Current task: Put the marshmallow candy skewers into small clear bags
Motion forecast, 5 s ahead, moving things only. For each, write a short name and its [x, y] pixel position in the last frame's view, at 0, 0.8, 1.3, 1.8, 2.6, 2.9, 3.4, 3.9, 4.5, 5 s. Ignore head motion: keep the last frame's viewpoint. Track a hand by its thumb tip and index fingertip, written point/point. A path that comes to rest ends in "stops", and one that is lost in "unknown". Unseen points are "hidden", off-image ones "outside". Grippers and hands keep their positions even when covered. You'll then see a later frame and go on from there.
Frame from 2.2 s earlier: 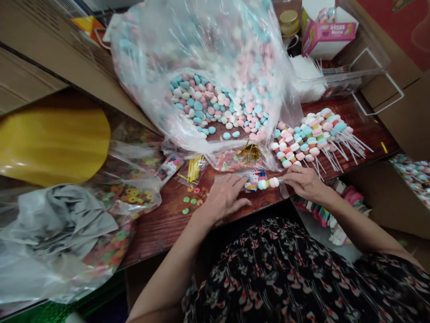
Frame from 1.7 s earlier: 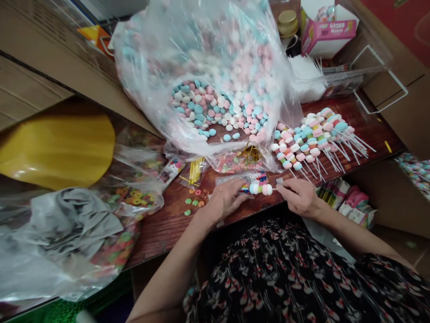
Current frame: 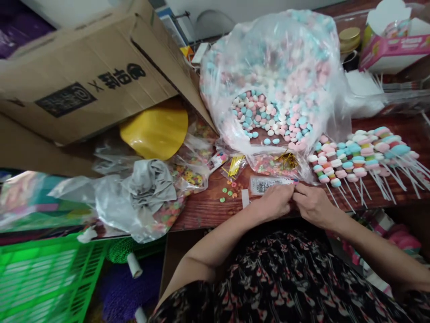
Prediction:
marshmallow candy skewer: [281, 190] [274, 183] [273, 200] [262, 216] [265, 196] [262, 197] [270, 191] [269, 191] [268, 200] [266, 208]
small clear printed bag: [275, 193] [273, 186] [273, 201] [261, 217] [265, 198] [261, 199] [270, 192] [269, 193] [267, 201] [264, 209]
gold twist tie: hidden hidden hidden hidden hidden hidden [287, 168] [275, 170] [282, 177] hidden
left hand: [292, 203]/[296, 198] [277, 175]/[279, 178] [279, 185]/[277, 192] [281, 207]/[274, 213] [275, 183]/[274, 186] [270, 180]/[269, 184] [281, 172]/[277, 179] [277, 176]/[276, 182] [282, 179]/[281, 188] [284, 205]/[283, 207]
right hand: [300, 198]/[296, 204] [291, 174]/[290, 161] [281, 177]/[279, 183] [284, 203]/[278, 201] [293, 150]/[287, 150] [289, 147]/[288, 152] [294, 156]/[284, 149] [286, 180]/[271, 169] [282, 181]/[284, 185] [290, 203]/[285, 207]

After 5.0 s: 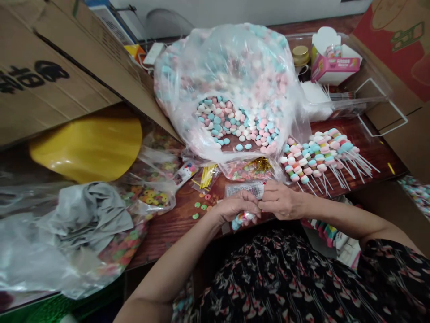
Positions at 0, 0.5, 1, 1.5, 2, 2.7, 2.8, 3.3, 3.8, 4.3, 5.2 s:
marshmallow candy skewer: [242, 219] [248, 229] [247, 232] [246, 235] [244, 234] [245, 213] [245, 213] [254, 215] [252, 218] [251, 213] [240, 236]
small clear printed bag: [241, 220] [247, 229] [246, 233] [245, 236] [243, 234] [245, 213] [245, 213] [253, 217] [252, 220] [251, 215] [239, 238]
gold twist tie: hidden hidden hidden hidden hidden [257, 208] [257, 207] [262, 199] [254, 194] [255, 194] [256, 215]
left hand: [260, 212]/[259, 214] [264, 227]/[274, 201] [262, 235]/[273, 190] [259, 243]/[272, 191] [253, 246]/[272, 190] [259, 214]/[254, 209] [260, 212]/[255, 210] [259, 199]/[259, 197] [256, 200]/[255, 206] [252, 197]/[253, 204] [257, 223]/[254, 229]
right hand: [265, 208]/[261, 213] [272, 226]/[259, 230] [269, 223]/[264, 228] [269, 233]/[255, 235] unknown

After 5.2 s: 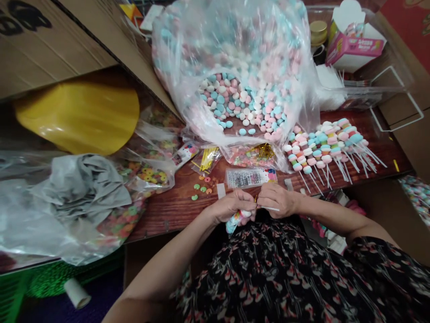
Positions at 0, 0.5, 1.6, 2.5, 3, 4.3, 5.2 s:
marshmallow candy skewer: [239, 219] [239, 221] [255, 176] [245, 188] hidden hidden hidden
small clear printed bag: [237, 221] [237, 221] [255, 176] [245, 188] hidden hidden hidden
gold twist tie: [256, 200] hidden hidden [254, 181] hidden hidden hidden
left hand: [257, 207]/[253, 214] [259, 220]/[258, 226] [257, 199]/[264, 198] [248, 191]/[252, 184] [174, 267]/[177, 266] [252, 179]/[253, 182] [248, 178]/[250, 180]
right hand: [265, 204]/[258, 207] [265, 219]/[260, 219] [263, 176]/[264, 182] [250, 184]/[255, 185] [250, 200]/[251, 204] [345, 184]/[342, 189] [332, 186]/[328, 188]

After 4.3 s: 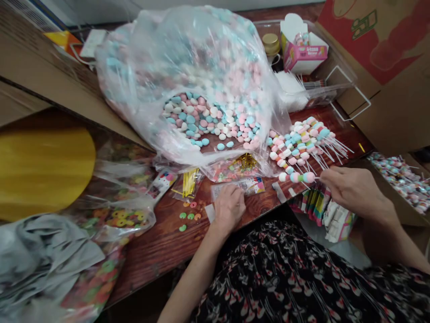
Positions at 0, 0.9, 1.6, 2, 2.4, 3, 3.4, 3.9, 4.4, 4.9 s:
marshmallow candy skewer: [298, 178] [293, 183] [251, 175] [233, 173] [245, 149] [262, 175] [267, 183] [262, 186] [265, 189] [265, 190]
right hand: [325, 178]/[324, 183] [316, 182]/[312, 185] [264, 192]/[267, 187] [251, 182]/[259, 188] [262, 166]/[264, 172] [283, 182]/[278, 182] [293, 181]/[286, 180] [283, 183]/[282, 185] [289, 189]/[286, 189] [285, 191]/[282, 190]

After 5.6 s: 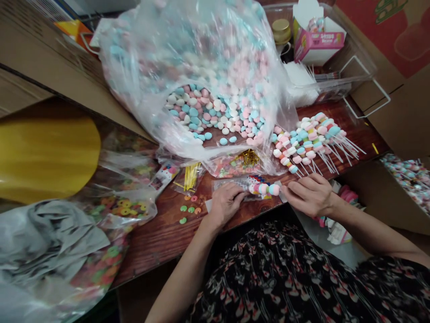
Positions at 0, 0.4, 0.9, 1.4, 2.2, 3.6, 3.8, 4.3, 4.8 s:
marshmallow candy skewer: [263, 189] [261, 192] [259, 195] [259, 192] [259, 198] [248, 195] [247, 196] [250, 196] [247, 195]
small clear printed bag: [241, 187] [244, 190] [244, 189] [249, 193] [253, 205] [244, 198] [244, 199] [247, 199] [244, 198]
left hand: [246, 194]/[245, 194] [246, 192]/[253, 183] [246, 196]/[255, 189] [251, 199]/[254, 194] [268, 225]/[259, 211] [245, 201]/[243, 200] [250, 201]/[244, 200] [262, 209]/[254, 202] [252, 199]/[243, 200]
right hand: [286, 193]/[284, 193] [286, 195]/[282, 195] [287, 206]/[283, 205] [279, 190]/[281, 191] [275, 188]/[276, 186] [265, 188]/[264, 189] [261, 191]/[264, 191] [261, 188]/[265, 191] [267, 187]/[264, 189]

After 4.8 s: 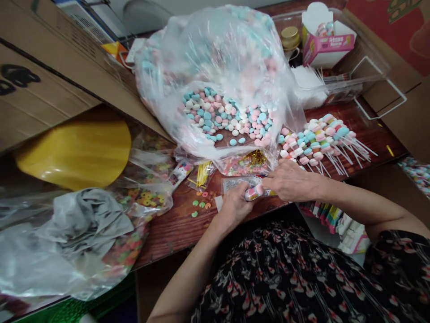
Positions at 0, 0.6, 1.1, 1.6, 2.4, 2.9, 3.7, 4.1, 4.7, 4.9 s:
marshmallow candy skewer: [253, 192] [253, 197] [247, 202] [241, 200] [230, 221] [226, 215] [221, 207] [236, 182] [243, 190] [243, 190]
small clear printed bag: [251, 195] [252, 198] [246, 206] [242, 203] [228, 224] [225, 219] [220, 210] [236, 185] [242, 194] [242, 193]
left hand: [259, 196]/[250, 198] [261, 202]/[259, 199] [251, 187]/[251, 193] [237, 185]/[243, 186] [244, 203]/[242, 210] [247, 203]/[250, 206] [223, 188]/[226, 191] [239, 164]/[241, 167] [250, 174]/[251, 178] [247, 175]/[249, 180]
right hand: [272, 185]/[269, 187] [261, 195]/[262, 196] [255, 178]/[260, 184] [244, 186]/[245, 194] [246, 202]/[237, 200] [252, 194]/[255, 198] [244, 154]/[243, 158] [245, 160]/[243, 166] [261, 173]/[261, 177] [262, 171]/[256, 174]

